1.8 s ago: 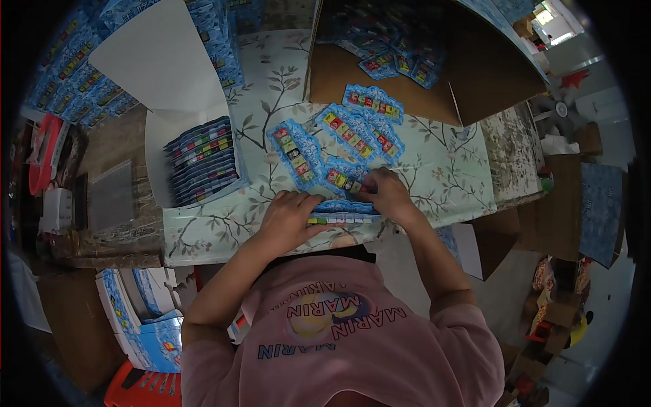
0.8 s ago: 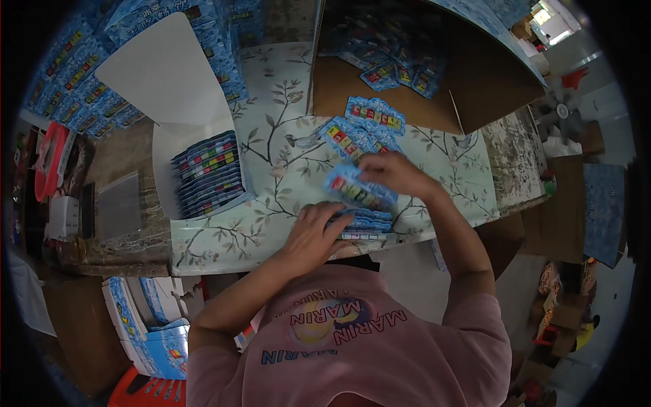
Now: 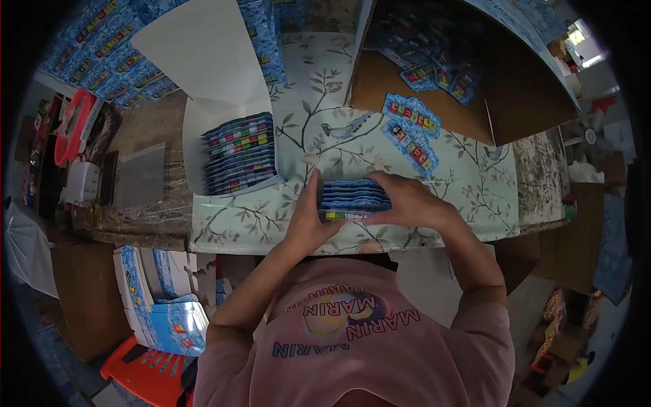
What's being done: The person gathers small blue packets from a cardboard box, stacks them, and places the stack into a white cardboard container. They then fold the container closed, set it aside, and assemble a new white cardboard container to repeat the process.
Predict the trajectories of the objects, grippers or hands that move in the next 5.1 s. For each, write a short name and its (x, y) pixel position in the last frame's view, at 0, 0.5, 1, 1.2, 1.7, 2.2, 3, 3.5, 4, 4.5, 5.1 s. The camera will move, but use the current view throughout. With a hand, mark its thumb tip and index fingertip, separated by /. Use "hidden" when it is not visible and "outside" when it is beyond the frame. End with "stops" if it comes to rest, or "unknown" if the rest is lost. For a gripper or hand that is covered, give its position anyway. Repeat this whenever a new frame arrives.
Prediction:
blue and white display box: (232, 146) (232, 146) (228, 133) (238, 132) (295, 166) (294, 161) (294, 159) (291, 169) (291, 166) (293, 166) (280, 124)
stack of blue packets: (354, 199) (316, 129) (214, 111) (226, 107) (283, 135) (284, 130) (287, 130) hidden hidden hidden hidden
left hand: (341, 224)/(316, 170) (248, 179)/(217, 147) (191, 146)/(185, 139) (199, 143)/(195, 154) (242, 174)/(235, 187) (240, 118)/(247, 118) (260, 133)/(241, 120) (272, 222)/(277, 190) (282, 231)/(283, 200) (274, 233)/(282, 221) (276, 236)/(205, 168)
right hand: (370, 218)/(370, 184) (330, 162)/(338, 110) (232, 106)/(242, 79) (273, 120)/(290, 125) (344, 154)/(357, 161) (322, 100)/(324, 105) (315, 112)/(317, 94) (328, 218)/(315, 184) (325, 221)/(315, 198) (328, 224)/(312, 212) (352, 183)/(348, 119)

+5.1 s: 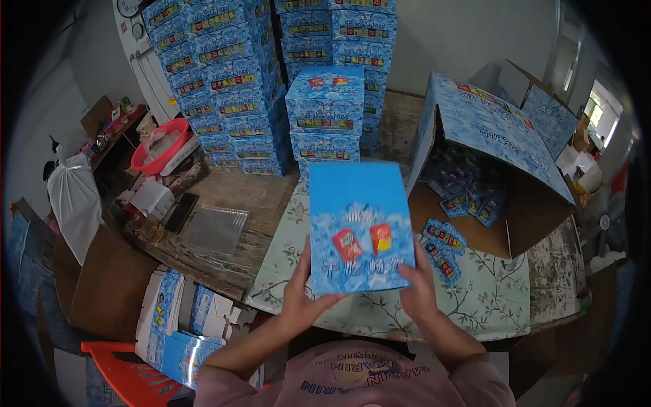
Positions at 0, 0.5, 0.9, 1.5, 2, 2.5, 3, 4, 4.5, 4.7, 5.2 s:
blue and white display box: (359, 227) (319, 80) stops
blue and white display box: (175, 338) (175, 338) (175, 338) (180, 349) (154, 347) (206, 259) (316, 276) (343, 246) (349, 245) (346, 249) (338, 252)
left hand: (343, 297)/(310, 239) (293, 144)/(283, 123) (215, 322)/(200, 314) (166, 359)/(159, 373) (128, 360)/(128, 361) (141, 264)/(143, 258) (294, 272)/(300, 253) (348, 272)/(345, 267) (322, 223)/(333, 213) (340, 249)/(350, 245) (303, 233)/(298, 226)
right hand: (400, 269)/(402, 232) (367, 108)/(371, 98) (365, 270)/(361, 259) (366, 268)/(362, 257) (365, 269)/(361, 259) (256, 242)/(255, 223) (364, 281)/(359, 281) (371, 294)/(382, 275) (391, 248)/(393, 231) (381, 213)/(370, 206) (351, 257)/(345, 233)

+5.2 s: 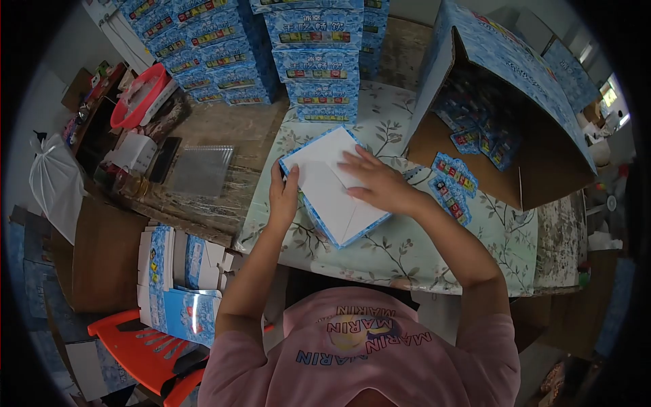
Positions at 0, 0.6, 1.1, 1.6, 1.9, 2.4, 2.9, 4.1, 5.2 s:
blue and white display box: (336, 186) (298, 249) (333, 187) (345, 186) (344, 187) (342, 183) (336, 185) (299, 162) (296, 174)
clear plastic tray: (199, 171) (199, 171) (199, 171) (202, 169) (203, 169) (199, 169) (336, 171) hidden hidden
left hand: (293, 166)/(288, 158) (272, 349)/(245, 354) (328, 282)/(334, 272) (226, 172)/(220, 176) (224, 171)/(219, 175) (215, 171)/(214, 168) (317, 237)/(322, 231) (332, 198)/(331, 185) (405, 220)/(402, 185)
right hand: (351, 193)/(343, 164) (411, 189)/(402, 178) (380, 179)/(377, 168) (379, 198)/(378, 184) (378, 198)/(377, 184) (379, 198)/(379, 189) (377, 199)/(377, 192) (447, 89)/(441, 82) (445, 205)/(445, 199)

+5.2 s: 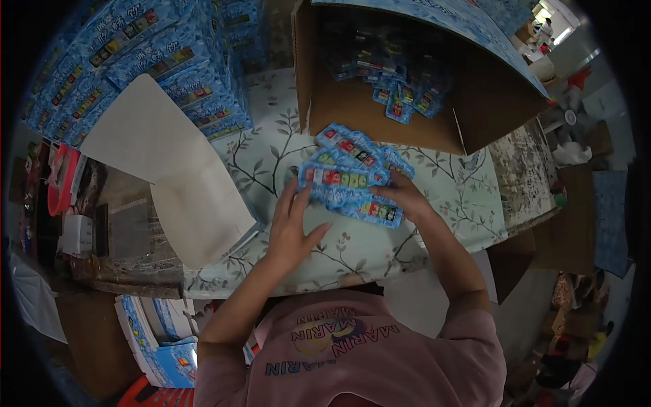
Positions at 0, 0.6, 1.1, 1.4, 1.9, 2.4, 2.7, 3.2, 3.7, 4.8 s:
stack of blue packets: (344, 181) (330, 208) (290, 223) (311, 236) (317, 247) (328, 262) (329, 257) (331, 249) (323, 232) (338, 233)
left hand: (326, 221)/(309, 187) (319, 224)/(314, 200) (300, 235)/(295, 219) (296, 257)/(281, 236) (303, 258)/(293, 236) (307, 273)/(305, 258) (314, 269)/(315, 245) (320, 264)/(318, 237) (318, 251)/(305, 226) (321, 260)/(321, 232)
right hand: (373, 184)/(373, 174) (332, 140)/(338, 133) (365, 211)/(359, 203) (328, 233)/(329, 224) (301, 196)/(306, 177) (385, 226)/(390, 215) (367, 217)/(373, 216) (358, 217)/(356, 219) (408, 232)/(412, 232) (340, 189)/(339, 175)

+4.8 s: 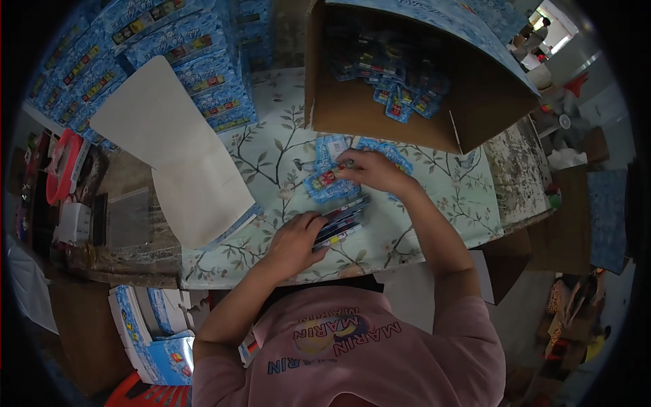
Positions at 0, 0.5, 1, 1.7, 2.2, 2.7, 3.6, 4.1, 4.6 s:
blue and white display box: (203, 196) (203, 196) (203, 196) (203, 196) (206, 193) (211, 191) (200, 180) stops
stack of blue packets: (340, 222) (337, 222) (328, 223) (331, 222) (178, 172) (224, 209) (208, 205) stops
left hand: (323, 249)/(324, 220) (322, 248)/(324, 216) (311, 250)/(316, 216) (324, 239)/(289, 194) (182, 230)/(175, 215) (180, 226)/(179, 213) (295, 209)/(290, 187) stops
right hand: (342, 179)/(341, 167) (322, 160)/(320, 137) (354, 204)/(351, 192) (348, 243)/(340, 203) (197, 207)/(194, 154) (184, 209)/(198, 186) (373, 78)/(370, 90) (383, 66)/(382, 71) (378, 89)/(386, 99)

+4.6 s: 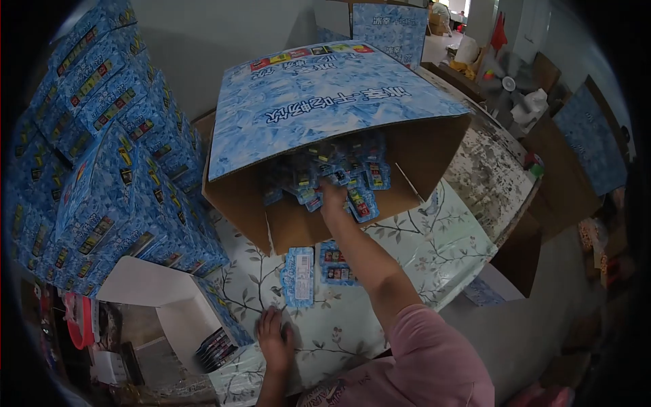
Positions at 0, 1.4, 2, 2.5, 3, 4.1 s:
stack of blue packets: hidden (330, 305) (320, 329) (332, 337) (342, 337) (338, 338)
left hand: (287, 327)/(279, 313) (323, 315)/(301, 296) (304, 334)/(292, 316) (318, 346)/(313, 337) (327, 351)/(318, 334) (331, 356)/(318, 334)
right hand: (322, 178)/(334, 181) (369, 284)/(374, 255) (402, 275)/(400, 272) (347, 325)/(351, 318) (364, 299)/(369, 282) (321, 268)/(320, 245)

